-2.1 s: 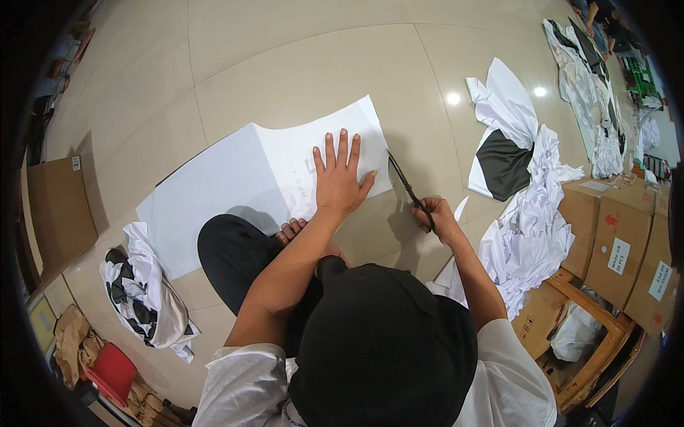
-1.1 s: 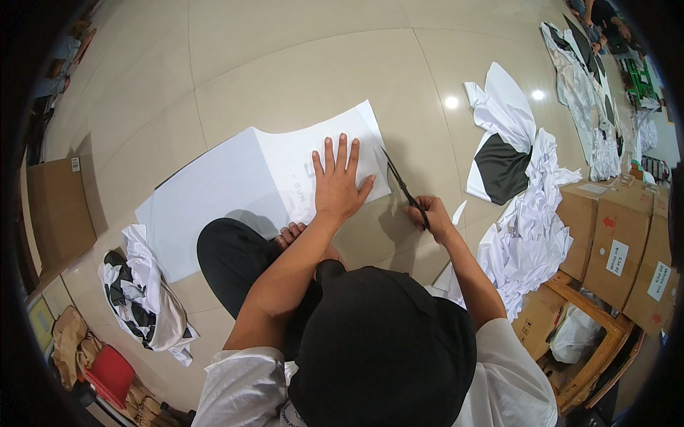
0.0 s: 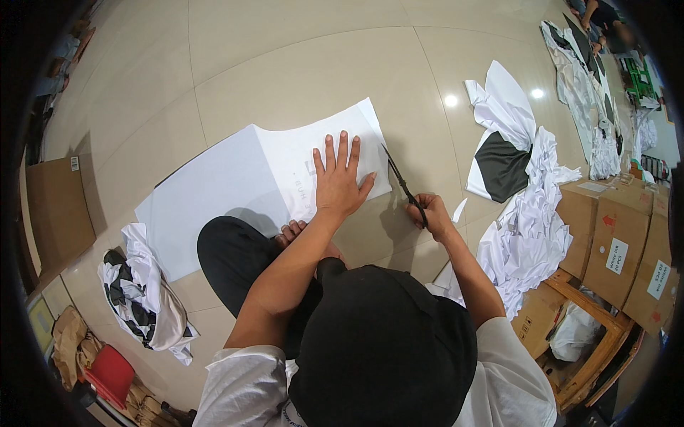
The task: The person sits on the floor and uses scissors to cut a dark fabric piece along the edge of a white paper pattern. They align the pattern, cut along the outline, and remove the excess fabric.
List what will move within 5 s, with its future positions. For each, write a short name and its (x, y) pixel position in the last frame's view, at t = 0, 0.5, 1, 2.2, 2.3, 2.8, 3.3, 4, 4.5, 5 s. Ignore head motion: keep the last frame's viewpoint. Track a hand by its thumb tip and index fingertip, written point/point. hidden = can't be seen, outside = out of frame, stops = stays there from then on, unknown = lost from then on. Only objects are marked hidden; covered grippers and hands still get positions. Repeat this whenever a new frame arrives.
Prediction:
black scissors: (403, 185) (401, 181) (400, 179) (396, 172) (397, 172) (393, 165) (394, 164) (390, 156) (388, 154) (385, 147)
right hand: (405, 206)/(413, 212) (402, 202)/(410, 208) (401, 200)/(410, 206) (398, 194)/(407, 200) (399, 195)/(408, 200) (395, 185)/(404, 194) (397, 186)/(405, 193) (394, 178)/(401, 186) (391, 176)/(401, 184) (387, 168)/(396, 176)

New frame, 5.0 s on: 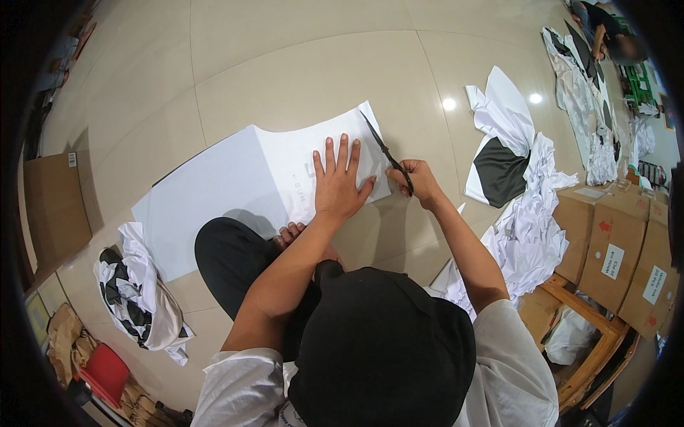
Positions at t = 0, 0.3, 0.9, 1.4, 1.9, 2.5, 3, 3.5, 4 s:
black scissors: (386, 151) (385, 152) (382, 145) (379, 142) (386, 145) (448, 262) (466, 262) (570, 364) (570, 364)
white fabric panel with faint print: (266, 184) (266, 184) (266, 184) (266, 184) (266, 184) (275, 180) (293, 153) (402, 182) (615, 111)
right hand: (387, 172)/(396, 180) (388, 174)/(396, 181) (387, 169)/(396, 175) (383, 164)/(393, 171) (388, 167)/(397, 176) (424, 271)/(439, 275) (402, 262)/(413, 254) (413, 169)/(411, 148) (572, 102)/(575, 102)

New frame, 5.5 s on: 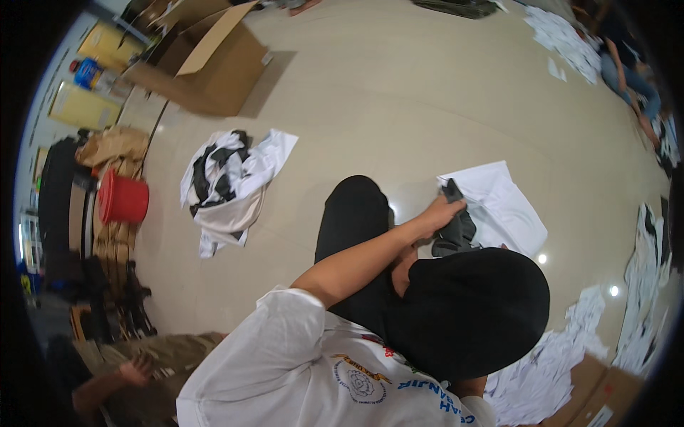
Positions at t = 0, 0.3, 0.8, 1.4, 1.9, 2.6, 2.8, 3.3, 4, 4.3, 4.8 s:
white fabric with two dark sleeve shapes: (486, 213) (468, 208) (462, 191) (439, 186) (451, 188) (486, 200) (487, 190) (508, 109) (514, 176) (481, 171) (475, 161)
left hand: (462, 199)/(457, 204) (431, 175)/(425, 187) (403, 141)/(394, 145) (464, 220)/(464, 214) (460, 212)/(455, 209) (393, 145)/(409, 136) (355, 121)/(373, 109) (349, 21)/(362, 20) (313, 72)/(323, 63) (356, 72)/(352, 73) (412, 111)/(400, 96)
right hand: (474, 254)/(480, 248) (490, 252)/(494, 245) (516, 235)/(519, 232) (466, 209)/(464, 220) (462, 222)/(465, 231) (565, 236)/(567, 224) (591, 236)/(590, 215) (633, 167)/(632, 151) (654, 228)/(651, 211) (607, 164)/(604, 170) (532, 146)/(542, 139)

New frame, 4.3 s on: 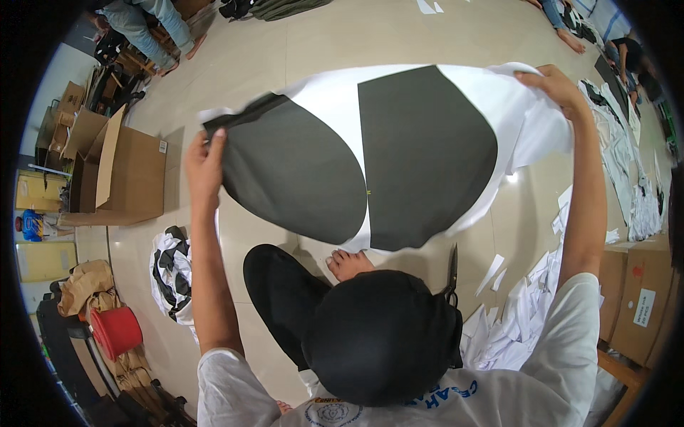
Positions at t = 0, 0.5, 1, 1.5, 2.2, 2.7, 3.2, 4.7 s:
black scissors: (453, 281) (453, 281) (453, 281) (453, 281) (453, 275) (405, 253) (390, 233) (392, 231)
white fabric with two dark sleeve shapes: (385, 155) (388, 139) (392, 138) (404, 149) stops
left hand: (218, 132)/(218, 133) (302, 126)/(286, 118) (332, 176)/(315, 157) unknown
right hand: (521, 71)/(522, 79) (436, 94)/(444, 81) (478, 157)/(494, 145) (489, 190)/(507, 181) (444, 304)/(455, 298) (404, 280)/(411, 289) (392, 258)/(398, 271) (392, 260)/(397, 270)

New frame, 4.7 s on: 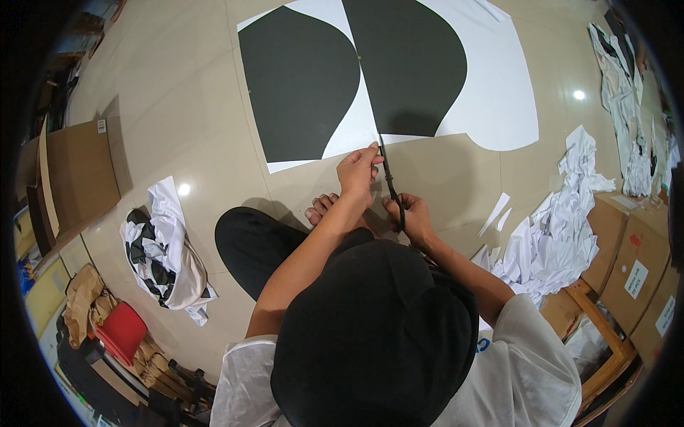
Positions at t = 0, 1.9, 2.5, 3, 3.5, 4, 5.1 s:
black scissors: (389, 178) (386, 158) (384, 150) (383, 144) (383, 146) (381, 137) (380, 128)
right hand: (385, 202)/(391, 212) (382, 182)/(387, 191) (381, 173)/(388, 186) (380, 168)/(388, 180) (380, 171)/(387, 181) (377, 158)/(385, 172) (376, 150)/(384, 163)

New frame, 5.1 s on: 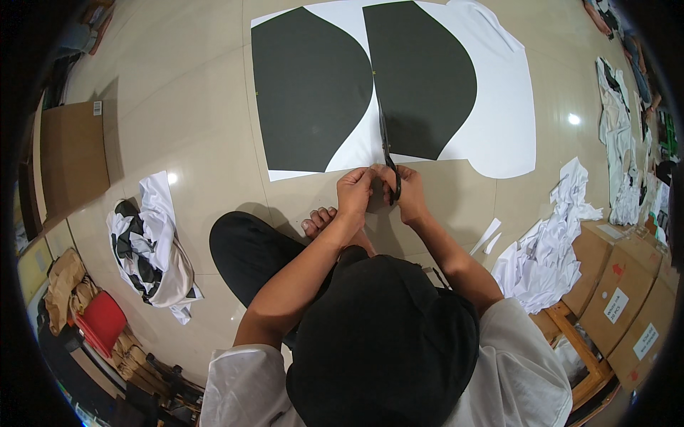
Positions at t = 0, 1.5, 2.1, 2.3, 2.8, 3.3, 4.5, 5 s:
black scissors: (386, 146) (385, 140) (384, 125) (384, 126) (381, 113) (381, 114) (380, 102) (377, 89)
right hand: (379, 167)/(385, 181) (378, 161)/(383, 172) (377, 146)/(384, 159) (377, 148)/(384, 160) (376, 133)/(383, 148) (376, 134)/(384, 147) (373, 123)/(382, 135) (372, 107)/(379, 120)

